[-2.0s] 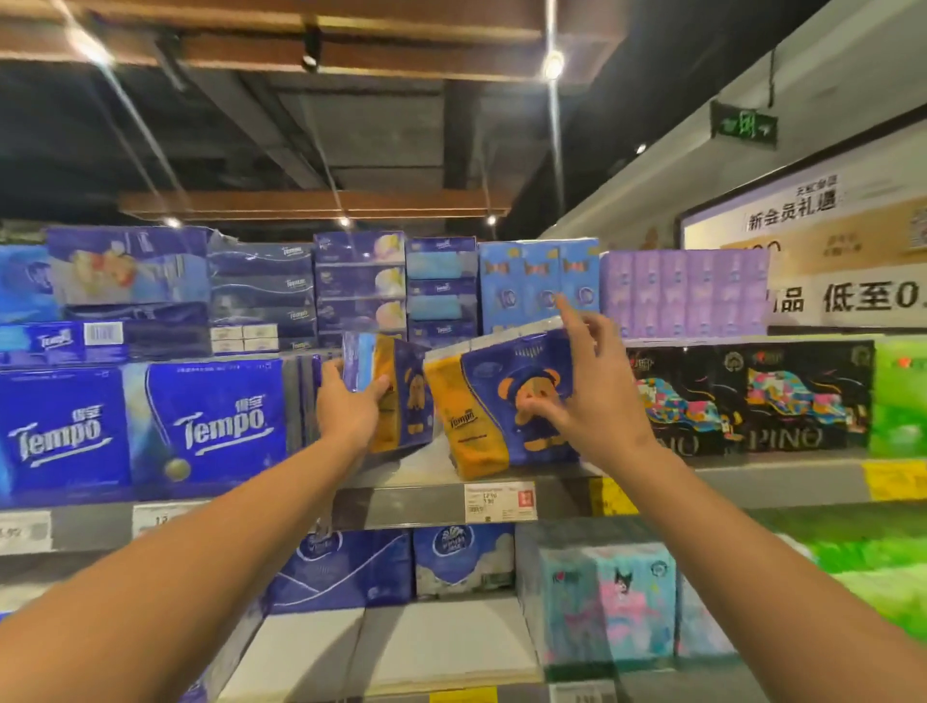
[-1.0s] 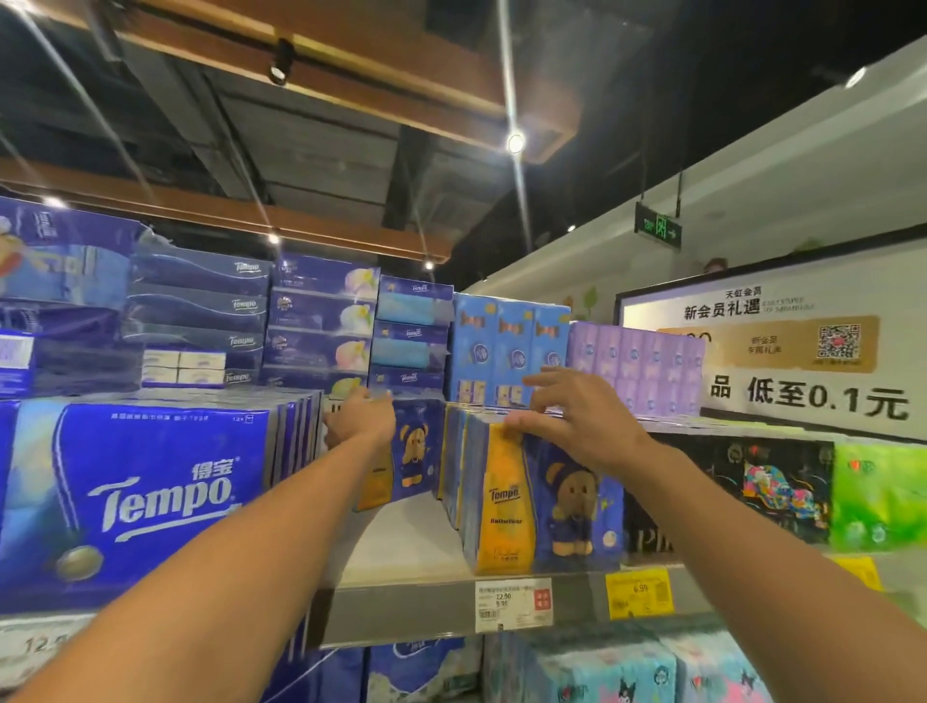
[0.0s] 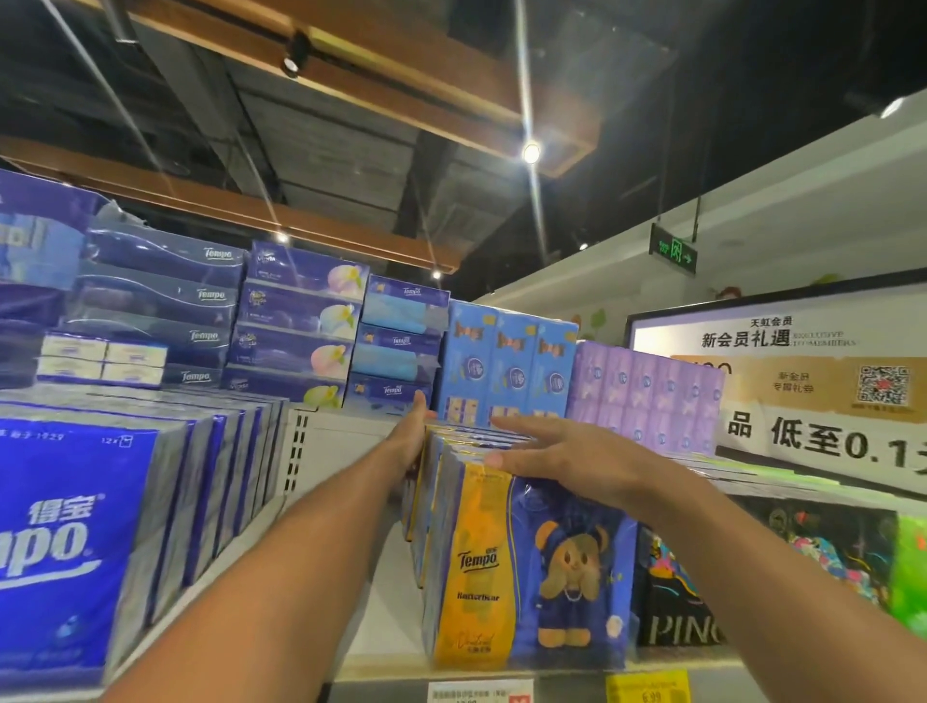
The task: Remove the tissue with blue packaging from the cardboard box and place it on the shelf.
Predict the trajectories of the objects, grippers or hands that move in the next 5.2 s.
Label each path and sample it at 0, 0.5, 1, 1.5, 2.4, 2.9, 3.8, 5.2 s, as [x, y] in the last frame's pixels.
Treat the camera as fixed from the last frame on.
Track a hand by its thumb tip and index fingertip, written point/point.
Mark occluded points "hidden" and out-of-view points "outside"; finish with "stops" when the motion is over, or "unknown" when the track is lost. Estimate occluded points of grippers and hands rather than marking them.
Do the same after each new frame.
blue and yellow Tempo bear tissue pack: [533, 565] [533, 565] [545, 544] stops
left hand: [423, 391]/[453, 435] [425, 391]/[464, 436] [407, 417]/[421, 445] unknown
right hand: [486, 460]/[480, 414] [486, 455]/[484, 415] [505, 444]/[532, 401] unknown

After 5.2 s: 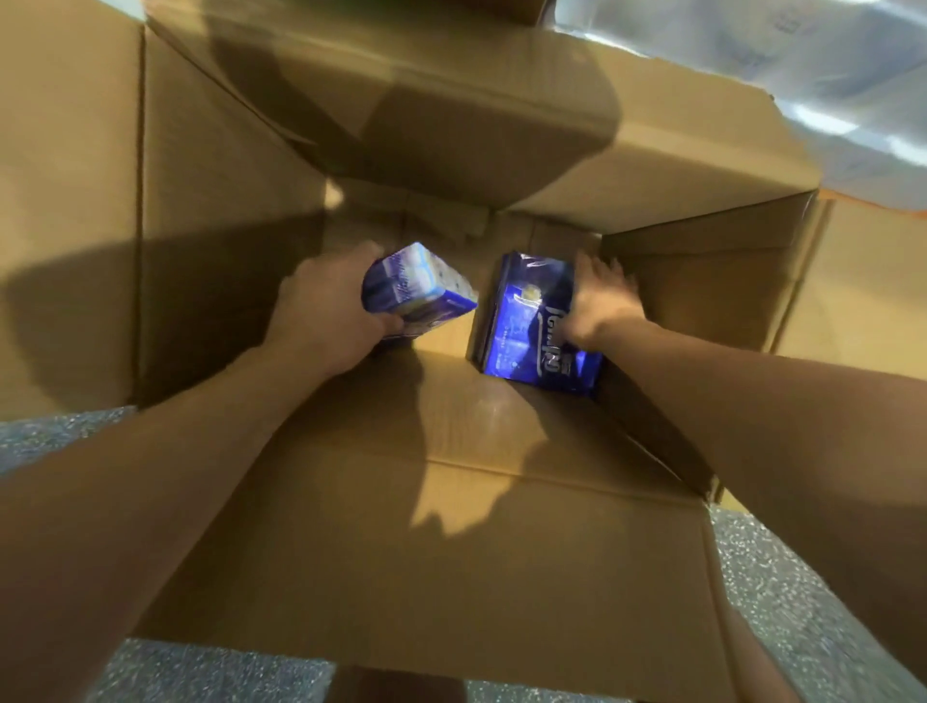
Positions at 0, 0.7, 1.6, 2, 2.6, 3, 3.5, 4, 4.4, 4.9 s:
blue Tempo tissue pack: [420, 293] [408, 295] [55, 395] hidden hidden hidden hidden hidden hidden hidden
blue Tempo tissue pack: [542, 325] [513, 342] [386, 570] hidden hidden hidden hidden hidden hidden hidden
left hand: [404, 322]/[386, 261] [406, 315]/[368, 267] unknown
right hand: [559, 331]/[579, 264] [549, 348]/[555, 287] unknown

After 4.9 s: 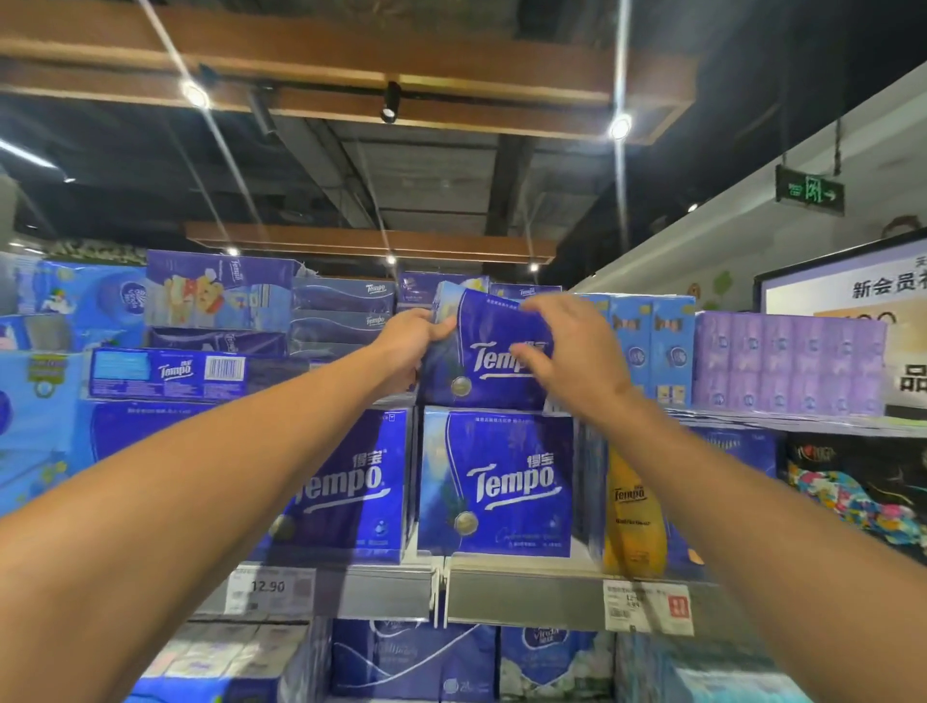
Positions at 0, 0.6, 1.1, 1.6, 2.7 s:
blue Tempo tissue pack: [492, 348] [512, 359] [502, 396] [483, 402] hidden
left hand: [456, 318]/[456, 325] [477, 378]/[457, 321] [463, 441]/[452, 353] [458, 434]/[455, 389] [480, 357]/[454, 368]
right hand: [505, 346]/[524, 304] [526, 347]/[528, 314] [500, 398]/[494, 374] [501, 399]/[493, 395] [488, 396]/[505, 389]

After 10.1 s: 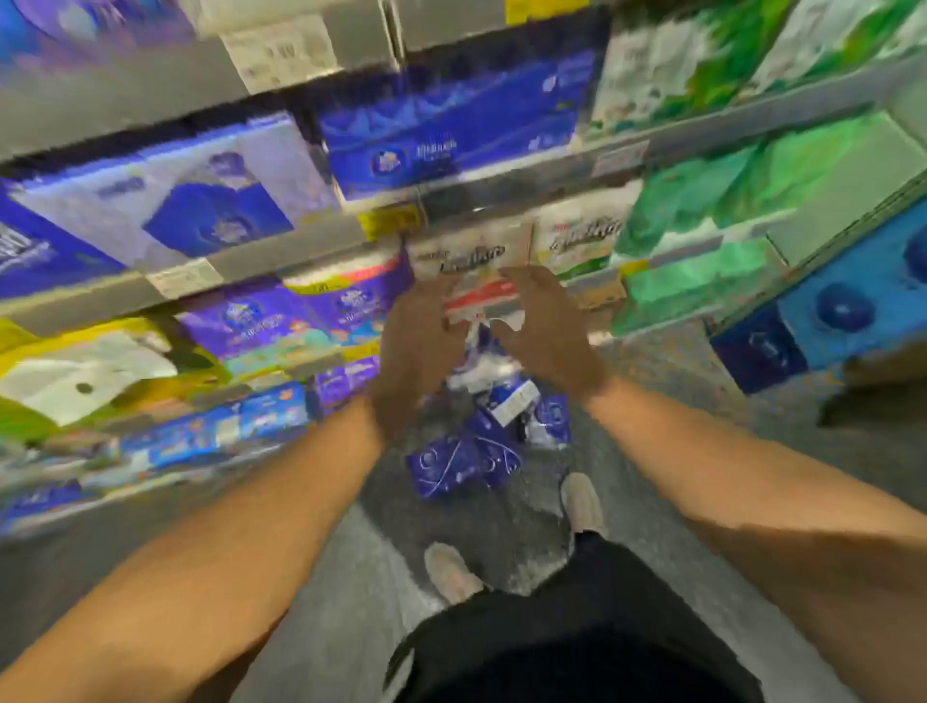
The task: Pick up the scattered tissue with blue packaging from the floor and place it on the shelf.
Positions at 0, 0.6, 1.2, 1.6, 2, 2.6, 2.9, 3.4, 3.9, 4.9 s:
dark blue Vinda tissue pack with wave lines: [443, 467] [443, 467] [443, 464] [461, 418] [496, 230] outside outside outside hidden hidden
left hand: [465, 324]/[459, 286] [465, 450]/[455, 433] [447, 482]/[439, 469] [434, 419]/[425, 384] [463, 256]/[428, 177] outside outside outside [471, 237]/[473, 224] [509, 417]/[497, 412]
right hand: [495, 326]/[500, 283] [484, 454]/[498, 439] [449, 478]/[468, 470] [475, 424]/[492, 405] [542, 232]/[553, 166] outside outside outside [520, 228]/[526, 214] [505, 394]/[529, 393]

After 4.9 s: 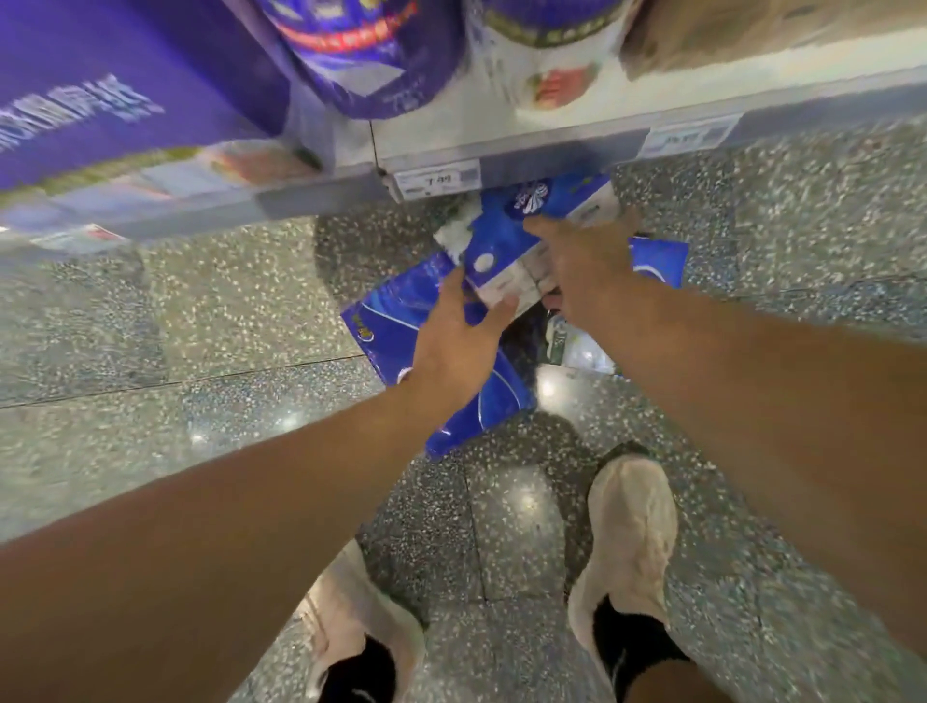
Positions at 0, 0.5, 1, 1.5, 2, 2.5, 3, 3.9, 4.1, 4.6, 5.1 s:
blue Vinda tissue pack with white flowers: [529, 232] [592, 332] [560, 257] [531, 248] [563, 266] hidden hidden hidden hidden hidden hidden
blue Vinda tissue pack with white flowers: [626, 302] [626, 302] [638, 329] [626, 312] [666, 335] hidden hidden hidden hidden hidden hidden
left hand: [511, 290]/[477, 262] [609, 352]/[677, 231] [556, 281]/[562, 180] [511, 274]/[521, 187] [532, 312]/[531, 198] unknown
right hand: [514, 208]/[584, 216] [590, 343]/[659, 254] [643, 328]/[722, 284] [623, 322]/[691, 301] [641, 357]/[729, 288] unknown

